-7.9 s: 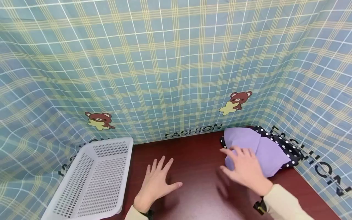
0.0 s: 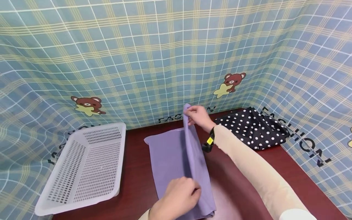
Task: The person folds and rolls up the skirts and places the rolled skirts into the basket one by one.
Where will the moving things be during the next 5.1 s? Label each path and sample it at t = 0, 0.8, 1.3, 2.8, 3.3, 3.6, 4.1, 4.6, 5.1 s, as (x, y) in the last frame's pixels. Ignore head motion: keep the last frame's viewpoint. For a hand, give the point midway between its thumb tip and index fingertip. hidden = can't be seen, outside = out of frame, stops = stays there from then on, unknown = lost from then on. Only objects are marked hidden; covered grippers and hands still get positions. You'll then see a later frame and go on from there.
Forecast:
lavender skirt: (181, 165) (175, 173) (174, 173) (173, 167) (173, 166) (173, 164) (173, 163) (173, 160) (171, 156)
left hand: (197, 195) (165, 208) (164, 211) (181, 204) (176, 198) (173, 196) (180, 196) (177, 194) (176, 178)
right hand: (185, 113) (152, 140) (157, 154) (192, 209) (189, 194) (187, 187) (190, 187) (186, 192) (183, 178)

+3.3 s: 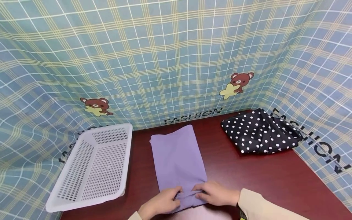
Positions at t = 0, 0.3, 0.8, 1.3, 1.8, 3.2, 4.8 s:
lavender skirt: (178, 168) (179, 166) (179, 165) (179, 162) (177, 157) (186, 165) (192, 170)
left hand: (182, 201) (178, 199) (186, 200) (183, 197) (182, 181) (189, 189) (195, 192)
right hand: (194, 197) (193, 190) (196, 190) (192, 195) (189, 181) (195, 181) (199, 186)

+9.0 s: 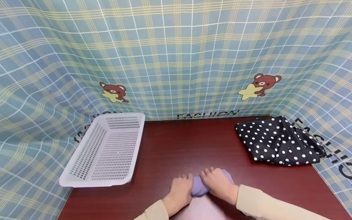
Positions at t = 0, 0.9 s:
lavender skirt: (200, 185) (106, 138)
left hand: (188, 188) (97, 146)
right hand: (208, 181) (109, 127)

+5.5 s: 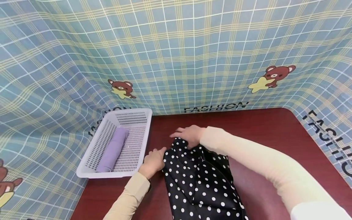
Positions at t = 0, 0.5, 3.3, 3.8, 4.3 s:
black polka-dot skirt: (201, 182) (207, 179) (203, 164) (212, 165) (230, 165)
left hand: (165, 157) (172, 153) (269, 205) (269, 205) (287, 203)
right hand: (184, 146) (197, 135) (253, 132) unknown

